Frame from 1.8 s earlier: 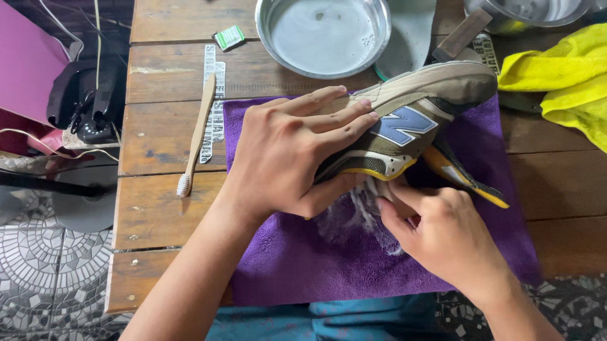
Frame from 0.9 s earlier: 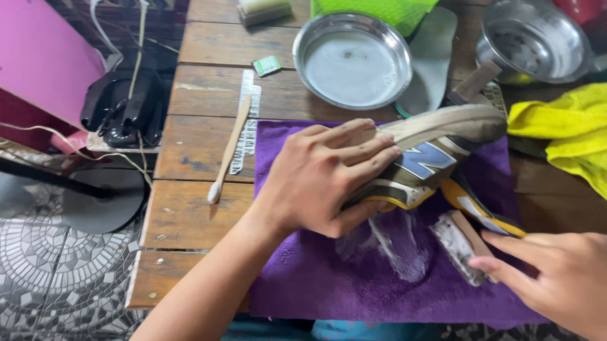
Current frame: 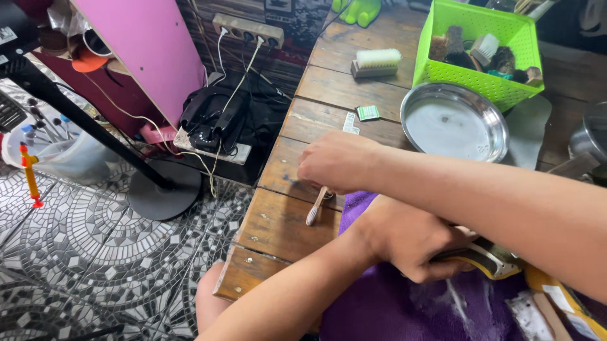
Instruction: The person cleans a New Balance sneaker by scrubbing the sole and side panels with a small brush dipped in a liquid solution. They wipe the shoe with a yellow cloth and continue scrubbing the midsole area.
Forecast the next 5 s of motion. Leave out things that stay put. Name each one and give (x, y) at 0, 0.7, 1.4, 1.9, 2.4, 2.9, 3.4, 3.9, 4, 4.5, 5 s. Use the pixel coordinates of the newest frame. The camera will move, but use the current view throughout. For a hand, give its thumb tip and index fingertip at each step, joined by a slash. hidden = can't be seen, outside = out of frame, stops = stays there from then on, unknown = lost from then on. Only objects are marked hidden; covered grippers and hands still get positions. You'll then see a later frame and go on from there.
bamboo toothbrush: (323, 191) (464, 110) (522, 141) (529, 144) (539, 151) (520, 149) (537, 148) (563, 175) outside outside (481, 293)
olive New Balance sneaker: (488, 251) (515, 239) (527, 235) (526, 235) (524, 236) (520, 234) (523, 236) (527, 239) (527, 234) (525, 226) (525, 232)
left hand: (462, 268)/(475, 239) (464, 266)/(499, 228) (480, 268)/(509, 202) (478, 267)/(507, 184) (474, 269)/(498, 180) (469, 267)/(496, 179) (473, 268)/(498, 180) (482, 274)/(511, 174) (483, 269)/(506, 181) (492, 261)/(498, 200) (493, 264)/(499, 201)
right hand: (325, 174)/(324, 184) (473, 105)/(471, 114) (522, 146)/(518, 145) (528, 151)/(521, 148) (544, 154)/(533, 153) (523, 153)/(512, 156) (543, 153)/(533, 158) (567, 183)/(547, 174) outside/(604, 175) outside (480, 306)/(482, 303)

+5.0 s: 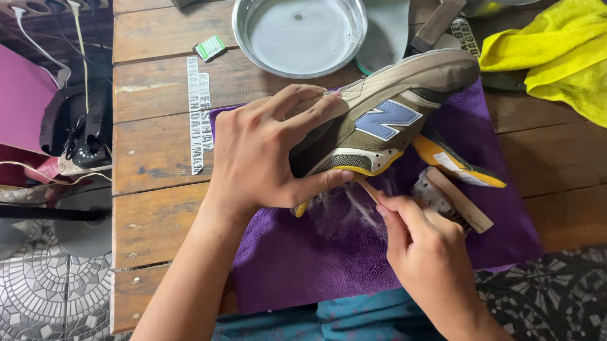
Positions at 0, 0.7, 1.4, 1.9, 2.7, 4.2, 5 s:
bamboo toothbrush: (377, 197) (376, 193) (367, 186) (385, 184) (362, 186) (368, 187) (345, 212)
right hand: (382, 209)/(384, 205) (385, 210)/(376, 204) (373, 198)/(361, 186) (391, 199)/(386, 190) (367, 206)/(357, 185) (375, 202)/(371, 201) (356, 230)/(349, 221)

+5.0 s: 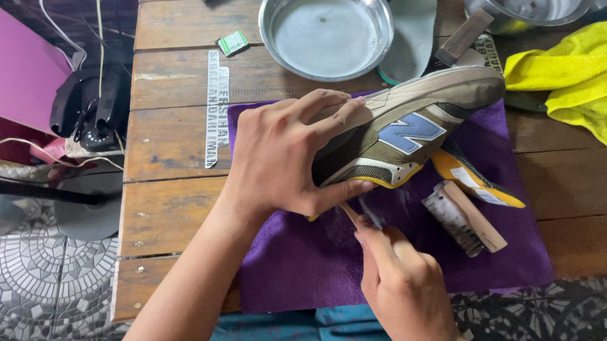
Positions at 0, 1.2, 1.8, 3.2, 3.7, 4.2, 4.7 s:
bamboo toothbrush: (356, 219) (351, 217) (363, 220) (362, 207) (367, 211) (366, 202) (355, 218)
right hand: (365, 238)/(359, 229) (360, 235)/(355, 235) (373, 238)/(368, 238) (369, 225)/(364, 212) (378, 229)/(375, 224) (371, 219)/(366, 208) (365, 236)/(358, 232)

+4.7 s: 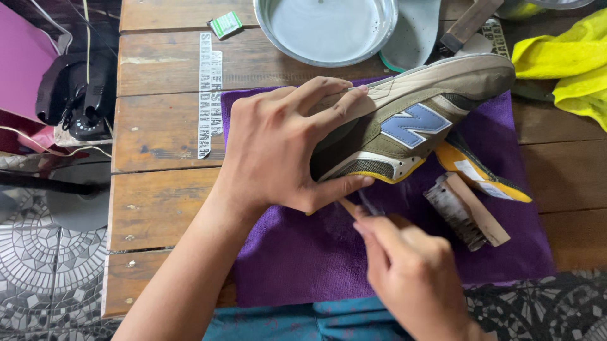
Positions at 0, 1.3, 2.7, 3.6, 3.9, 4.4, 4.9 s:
bamboo toothbrush: (355, 211) (387, 205) (365, 219) (350, 203) (359, 215) (345, 203) (344, 204)
right hand: (365, 229)/(358, 225) (382, 211)/(378, 196) (374, 248)/(375, 217) (364, 228)/(359, 192) (373, 246)/(375, 215) (363, 228)/(352, 190) (370, 242)/(354, 196)

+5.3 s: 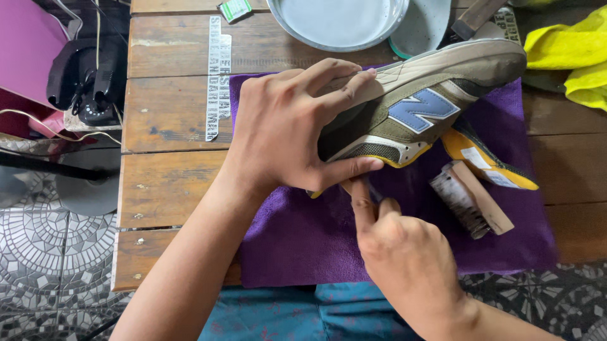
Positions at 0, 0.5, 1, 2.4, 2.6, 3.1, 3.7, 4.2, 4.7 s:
bamboo toothbrush: (348, 188) (405, 198) (355, 180) (365, 172) (388, 188) (387, 177) (356, 175) (384, 185) (351, 193)
left hand: (387, 167)/(375, 77) (387, 161)/(379, 71) (391, 154)/(386, 82) (384, 160)/(378, 81) stops
right hand: (380, 219)/(359, 179) (416, 213)/(416, 193) (360, 194)/(361, 176) (373, 189)/(365, 172) (398, 206)/(398, 188) (396, 195)/(395, 179) (359, 189)/(353, 174) (386, 204)/(392, 184) (354, 210)/(357, 189)

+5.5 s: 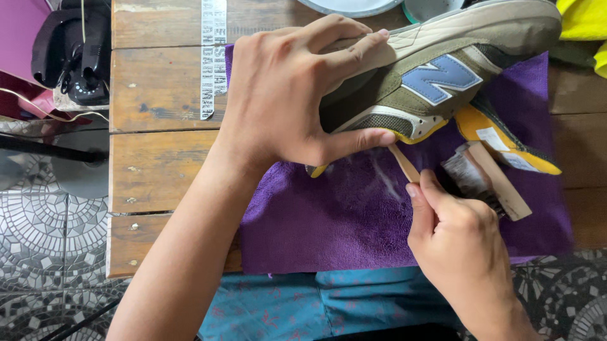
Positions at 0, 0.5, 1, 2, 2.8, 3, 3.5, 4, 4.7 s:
bamboo toothbrush: (410, 170) (424, 179) (393, 163) (374, 152) (356, 169) (397, 142) (420, 154) (396, 170) (377, 174)
left hand: (402, 140)/(391, 39) (401, 138)/(395, 43) (400, 141)/(392, 42) (400, 143)/(392, 44) (403, 137)/(401, 52) (402, 138)/(402, 47) (402, 139)/(394, 43) (400, 137)/(391, 38) (395, 141)/(390, 39)
right hand: (413, 192)/(420, 173) (432, 191)/(433, 174) (397, 180)/(402, 162) (376, 168)/(377, 151) (362, 191)/(368, 167) (401, 156)/(403, 158) (426, 169)/(430, 154) (398, 192)/(408, 168) (381, 195)/(389, 172)

